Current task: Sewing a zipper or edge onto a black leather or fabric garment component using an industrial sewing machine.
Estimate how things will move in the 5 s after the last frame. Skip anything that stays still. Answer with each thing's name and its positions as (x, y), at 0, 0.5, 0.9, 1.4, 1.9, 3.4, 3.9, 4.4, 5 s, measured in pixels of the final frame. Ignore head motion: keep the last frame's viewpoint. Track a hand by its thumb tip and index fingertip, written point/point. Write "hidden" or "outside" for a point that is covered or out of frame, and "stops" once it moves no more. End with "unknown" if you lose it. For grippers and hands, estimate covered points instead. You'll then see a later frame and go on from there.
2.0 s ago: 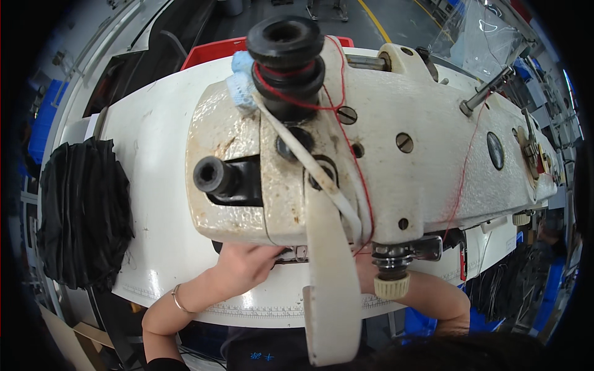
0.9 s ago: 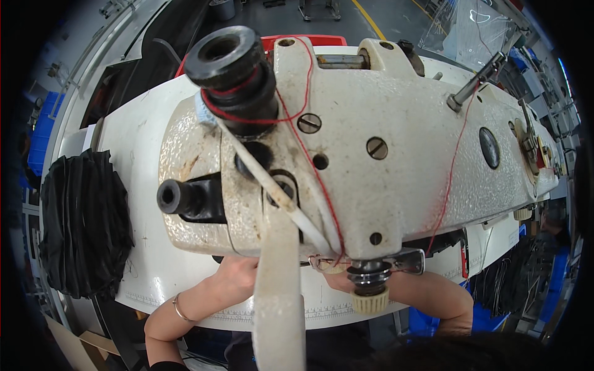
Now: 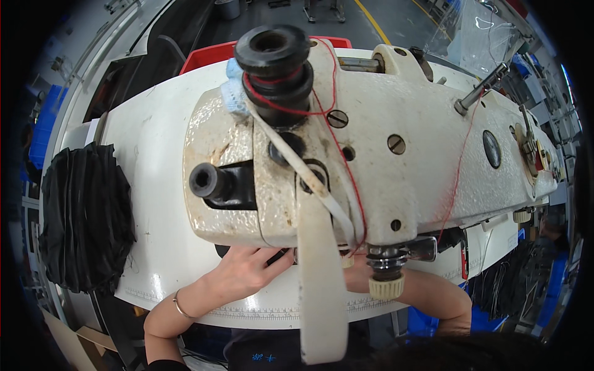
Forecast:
black fabric pouch with zipper: (223, 250) (208, 157) (219, 154) (284, 319) outside hidden hidden hidden hidden
black fabric pouch with white label: hidden hidden hidden hidden hidden hidden (51, 233) hidden (205, 255)
left hand: (273, 269)/(289, 257) (274, 232)/(280, 218) (282, 222)/(283, 212) (229, 299)/(219, 287) (231, 352)/(222, 351) (60, 276)/(52, 265) (55, 260)/(45, 253) (63, 231)/(68, 228) (251, 265)/(247, 255)
right hand: (330, 267)/(329, 263) (335, 249)/(324, 232) (320, 239)/(314, 231) (341, 288)/(353, 289) (322, 356)/(310, 334) (333, 316)/(315, 304) (63, 259)/(65, 241) unknown

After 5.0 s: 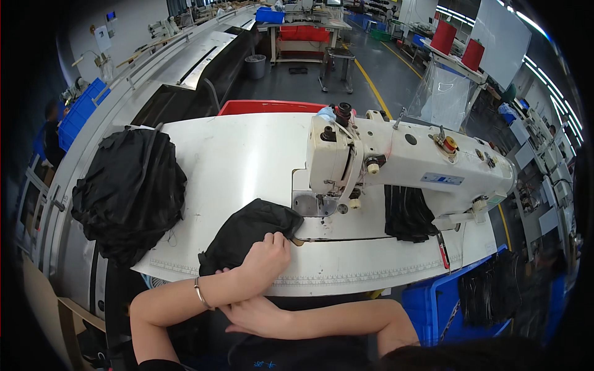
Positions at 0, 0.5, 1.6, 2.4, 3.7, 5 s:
black fabric pouch with white label: (249, 232) (239, 231) (286, 232) (283, 214) stops
black zipper strip: hidden hidden hidden hidden (480, 258) (306, 302)
left hand: (277, 254)/(275, 245) (236, 231)/(238, 225) (303, 185)/(305, 173) (276, 216)/(278, 214) (410, 181)/(412, 171) (217, 275)/(217, 270)
right hand: (229, 321)/(219, 297) (261, 259)/(248, 245) (313, 253)/(297, 245) (407, 191)/(409, 180) (498, 262)/(493, 253) (400, 285)/(393, 285)

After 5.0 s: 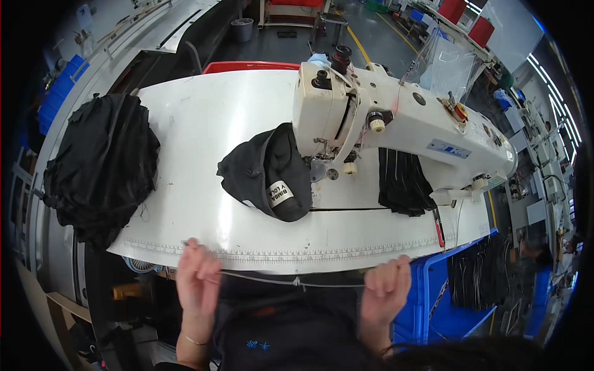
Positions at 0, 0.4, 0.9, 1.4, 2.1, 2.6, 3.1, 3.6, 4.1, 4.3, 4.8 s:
black fabric pouch with white label: (265, 174) (265, 174) (262, 154) (239, 152) (228, 151) (231, 146) (230, 152) (234, 158) (233, 153) (237, 149) (245, 147)
black zipper strip: (295, 283) (303, 301) (316, 230) (307, 247) (303, 248) (304, 247) (305, 245) (306, 241) (308, 239) (312, 237) (305, 236)
left hand: (195, 252)/(194, 245) (283, 312)/(290, 303) (273, 212)/(280, 189) (289, 211)/(300, 197) (278, 221)/(293, 201) (281, 219)/(293, 199) (280, 217)/(293, 201) (286, 220)/(298, 207) (281, 210)/(295, 196) (288, 205)/(300, 192) (287, 208)/(295, 188)
right hand: (400, 265)/(392, 265) (309, 310)/(309, 279) (331, 223)/(320, 203) (321, 224)/(313, 207) (310, 244)/(307, 234) (306, 242)/(301, 227) (309, 241)/(304, 228) (311, 234)/(304, 221) (309, 232)/(302, 210) (316, 225)/(309, 204) (328, 213)/(323, 205)

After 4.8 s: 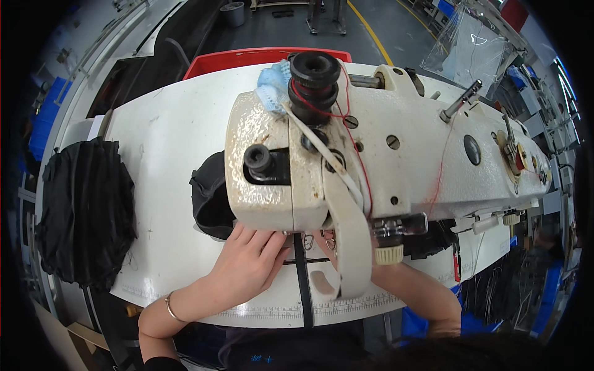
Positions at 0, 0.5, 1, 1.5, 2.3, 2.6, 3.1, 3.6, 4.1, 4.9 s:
black fabric pouch with white label: (212, 198) (214, 195) (211, 236) (220, 251) (246, 247) (258, 253) (223, 214) (261, 255) (233, 234) (257, 268)
left hand: (276, 256)/(284, 234) (281, 241)/(279, 233) (277, 266)/(293, 252) (283, 269)/(293, 258) (259, 315)/(260, 310) (275, 327)/(285, 313) (195, 185)/(206, 187) (283, 324)/(297, 313) (207, 272)/(226, 257) (287, 319)/(297, 307)
right hand: (329, 246)/(324, 240) (316, 258)/(307, 246) (318, 284)/(308, 268) (323, 283)/(317, 269) (315, 323)/(297, 311) (304, 348)/(294, 318) (320, 332)/(311, 319) (321, 333)/(316, 319) (320, 336)/(314, 322) (318, 338)/(314, 323)

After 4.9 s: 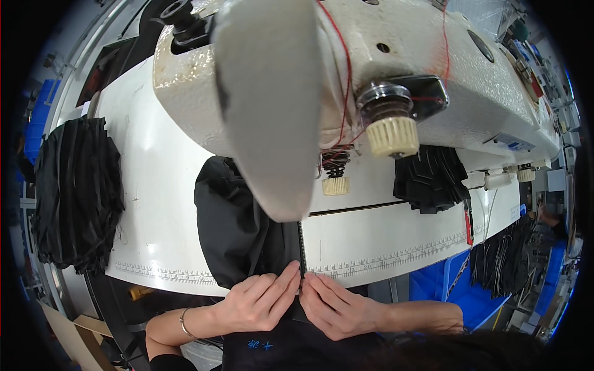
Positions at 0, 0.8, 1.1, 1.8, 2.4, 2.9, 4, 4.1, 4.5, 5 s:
black zipper strip: (302, 249) hidden hidden (344, 274) hidden hidden hidden hidden hidden hidden
left hand: (281, 287)/(290, 273) (277, 266)/(283, 252) (270, 229)/(283, 212) (254, 204)/(264, 193) (267, 215)/(281, 198) (230, 184)/(234, 174) (255, 204)/(266, 193) (255, 199)/(261, 189) (263, 215)/(270, 191) (259, 213)/(276, 185)
right hand: (316, 309)/(311, 291) (320, 292)/(313, 270) (310, 255)/(305, 244) (306, 233)/(304, 219) (316, 242)/(316, 236) (312, 253)/(303, 237) (297, 225)/(286, 202) (300, 231)/(288, 216) (315, 224)/(306, 209) (318, 227)/(313, 210)

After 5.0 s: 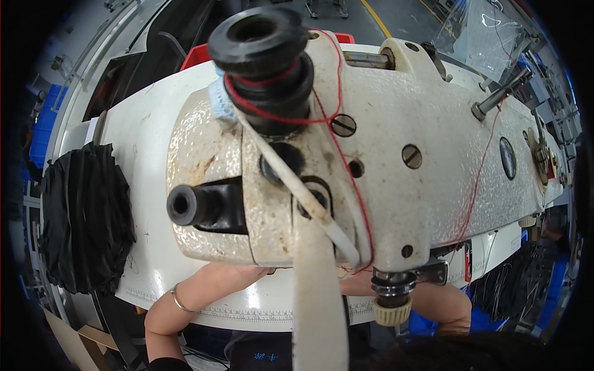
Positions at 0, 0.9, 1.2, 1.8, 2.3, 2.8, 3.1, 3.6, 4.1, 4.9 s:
black fabric pouch with white label: hidden (203, 145) (215, 195) (187, 258) (176, 259) (187, 205) (187, 200) (200, 205) (204, 225) (211, 221)
black zipper strip: hidden (340, 322) (351, 318) (283, 282) (275, 296) (292, 285) (294, 290) (300, 266) (291, 325) (291, 325)
left hand: (268, 259)/(285, 236) (271, 235)/(280, 224) (268, 249)/(265, 234) (242, 272)/(238, 246) (255, 250)/(261, 231) (268, 194)/(289, 173) (277, 203)/(287, 175) (207, 279)/(213, 258) (163, 270)/(178, 268) (240, 254)/(241, 239)
right hand: (322, 271)/(319, 256) (328, 237)/(315, 218) (314, 276)/(294, 264) (269, 241)/(267, 238) (285, 295)/(272, 283) (320, 262)/(305, 245) (313, 272)/(297, 240) (315, 333)/(296, 323) (237, 244)/(224, 219) (273, 264)/(269, 251)

